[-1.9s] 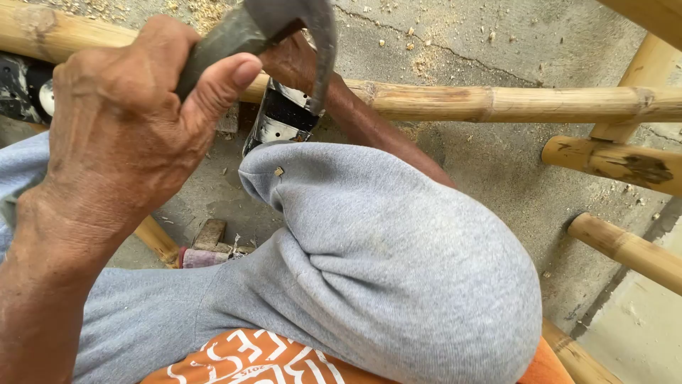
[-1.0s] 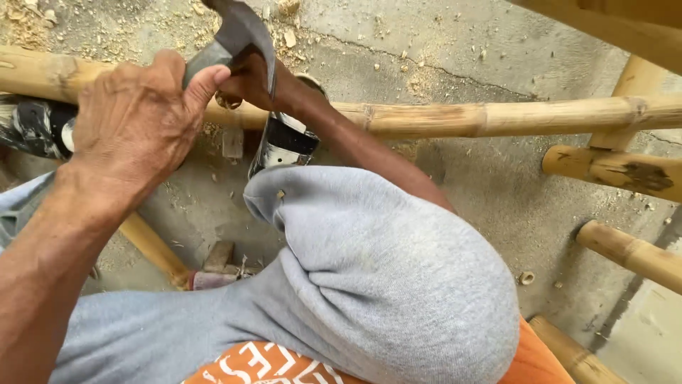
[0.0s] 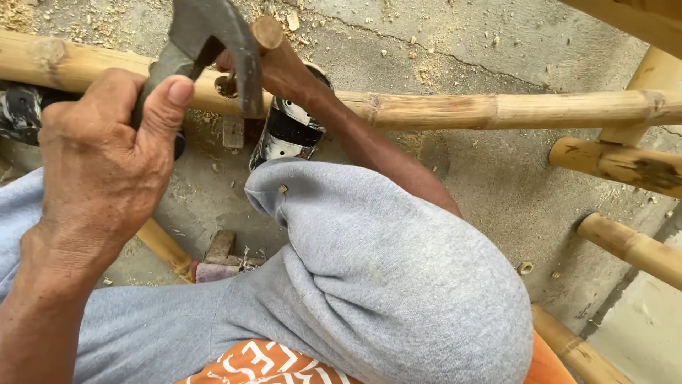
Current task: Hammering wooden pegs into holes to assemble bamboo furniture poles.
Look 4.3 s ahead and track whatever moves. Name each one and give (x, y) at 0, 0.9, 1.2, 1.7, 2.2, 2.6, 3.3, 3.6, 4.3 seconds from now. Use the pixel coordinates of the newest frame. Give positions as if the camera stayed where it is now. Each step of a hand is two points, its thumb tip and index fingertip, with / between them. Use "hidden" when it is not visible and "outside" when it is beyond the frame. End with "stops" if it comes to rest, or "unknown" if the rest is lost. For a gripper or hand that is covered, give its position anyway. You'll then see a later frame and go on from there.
claw hammer with gray handle: (170, 68) (210, 40) (171, 62) (168, 90) (189, 101) (182, 111) (199, 105) (150, 120) (131, 140)
wooden-handled chisel: (256, 48) (238, 61) (233, 64) hidden hidden hidden hidden (272, 100) (258, 71)
left hand: (186, 88)/(155, 131) (229, 63)/(173, 100) (178, 92)/(146, 126) (181, 118)/(150, 136) (202, 116)/(166, 113) (202, 124)/(167, 144) (214, 123)/(178, 150) (156, 140)/(153, 177) (140, 161)/(146, 193)
right hand: (220, 59)/(222, 49) (226, 54)/(227, 50) (232, 51)/(236, 57) (239, 71)/(236, 71) (220, 94)/(214, 83) (230, 68)/(238, 68) (219, 84)/(230, 80) (235, 101)/(237, 100) (231, 76)/(240, 78)

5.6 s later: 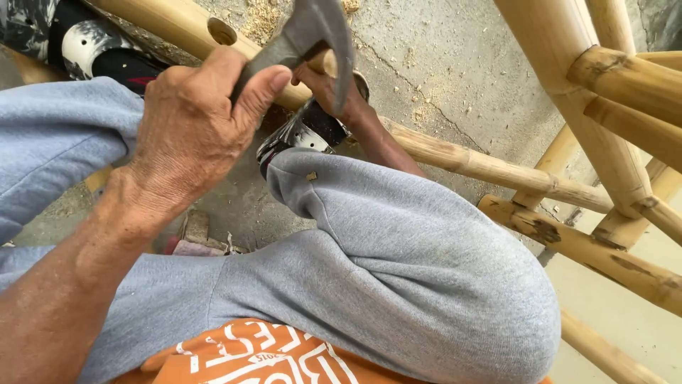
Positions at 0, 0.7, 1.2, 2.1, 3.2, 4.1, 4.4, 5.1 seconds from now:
claw hammer with gray handle: (270, 59) (259, 44) (268, 46) (243, 46) (269, 5) (219, 59) (226, 67) (268, 76)
wooden-handled chisel: (323, 64) (350, 40) (327, 23) (322, 26) (329, 46) (350, 28) hidden hidden
left hand: (280, 81)/(241, 98) (262, 63)/(231, 97) (274, 58)/(244, 83) (250, 58)/(231, 87) (276, 21)/(244, 56) (232, 80)/(203, 116) (241, 87)/(205, 120) (283, 95)/(253, 66)
right hand: (291, 64)/(292, 67) (338, 24)/(322, 44) outside/(314, 24) outside/(311, 28) (317, 52)/(313, 56) (310, 42)/(306, 49) (304, 53)/(304, 45) (291, 60)/(284, 51)

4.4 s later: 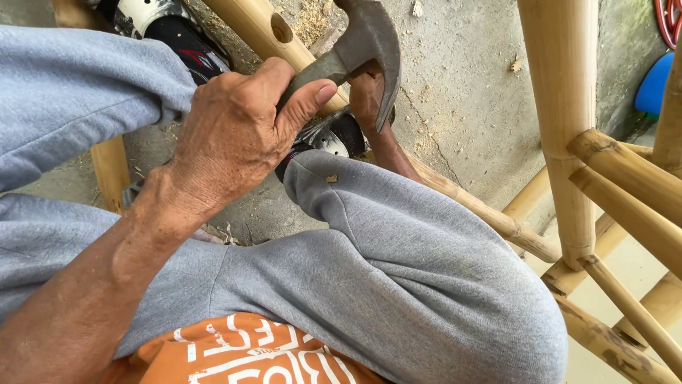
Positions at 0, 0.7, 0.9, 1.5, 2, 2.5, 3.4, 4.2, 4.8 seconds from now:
claw hammer with gray handle: (318, 71) (336, 87) (375, 82) (374, 112) (305, 79) (296, 92) (403, 92) (285, 79) (365, 103)
left hand: (328, 94)/(276, 112) (349, 108)/(322, 72) (384, 110)/(341, 92) (377, 135)/(344, 109) (311, 100)/(280, 124) (306, 111)/(264, 133) (411, 125)/(362, 87) (290, 98)/(257, 125) (372, 125)/(325, 120)
right hand: (342, 67)/(343, 59) (333, 71)/(326, 60) (337, 77)/(332, 52) (344, 87)/(329, 83) (374, 46)/(359, 45) (342, 53)/(333, 51) (331, 89)/(326, 83) (355, 34)/(348, 43) (311, 68)/(316, 80)

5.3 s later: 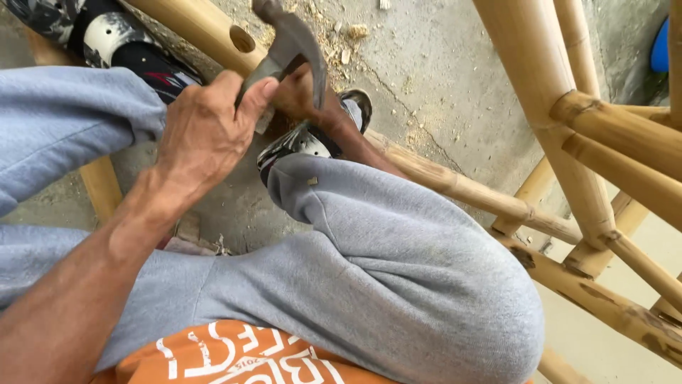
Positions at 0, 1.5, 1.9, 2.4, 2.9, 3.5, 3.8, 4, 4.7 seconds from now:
claw hammer with gray handle: (262, 75) (322, 57) (277, 55) (320, 59) (327, 54) (275, 69) (291, 65) (271, 75) (209, 45)
wooden-handled chisel: hidden hidden hidden hidden hidden (342, 60) (353, 47) (359, 40) (327, 41)
left hand: (269, 90)/(238, 121) (335, 81)/(281, 88) (284, 67)/(251, 97) (329, 82)/(282, 105) (341, 76)/(290, 92) (285, 82)/(240, 109) (303, 75)/(264, 97) (279, 92)/(246, 120) (223, 62)/(203, 88)
right hand: (281, 67)/(273, 76) (318, 52)/(306, 55) (281, 71)/(273, 81) (314, 41)/(308, 41) (304, 44)/(309, 54) (316, 55)/(315, 41) (280, 46)/(291, 62) (330, 27)/(330, 43) (302, 24)/(303, 53)

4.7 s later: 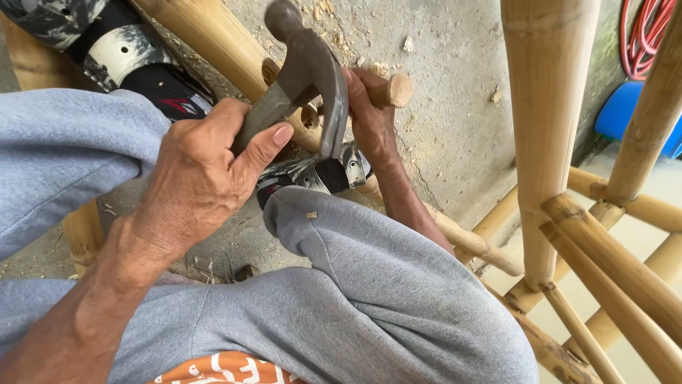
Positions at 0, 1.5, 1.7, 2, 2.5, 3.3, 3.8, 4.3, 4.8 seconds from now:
claw hammer with gray handle: (267, 111) (328, 149) (381, 150) (400, 141) (310, 154) (316, 157) (329, 160) (297, 139) (350, 146)
wooden-handled chisel: (368, 97) hidden hidden hidden (395, 107) hidden hidden (368, 104) (361, 104)
left hand: (282, 136)/(248, 150) (346, 171)/(322, 128) (383, 181)/(335, 158) (411, 185)/(358, 159) (322, 182)/(279, 194) (325, 178)/(283, 183) (337, 182)/(295, 186) (305, 163)/(267, 180) (351, 172)/(307, 178)
right hand: (349, 78)/(337, 97) (320, 117)/(320, 103) (317, 135)/(317, 119) (318, 141)/(313, 122) (389, 86)/(372, 92) (316, 107)/(315, 118) (299, 137)/(312, 119) (359, 69)/(358, 98) (320, 95)/(317, 89)

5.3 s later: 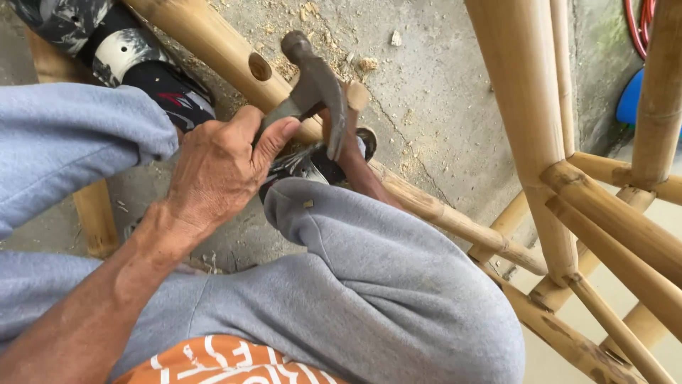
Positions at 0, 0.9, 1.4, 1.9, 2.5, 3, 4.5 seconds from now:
claw hammer with gray handle: (280, 113) (283, 105) (335, 80) (315, 84) (325, 90) (319, 119) (290, 189)
wooden-handled chisel: (348, 100) (363, 87) (362, 78) (362, 70) (346, 109) hidden (332, 144)
left hand: (291, 128)/(255, 152) (288, 123)/(257, 150) (349, 95)/(310, 94) (329, 101)/(283, 125) (336, 106)/(292, 126) (329, 136)/(283, 140) (302, 211)/(272, 192)
right hand: (324, 95)/(320, 95) (346, 77)/(337, 87) (321, 91)/(315, 74) (332, 70)/(328, 70) (329, 99)/(322, 104) (301, 87)/(298, 92) (314, 157)/(321, 147)

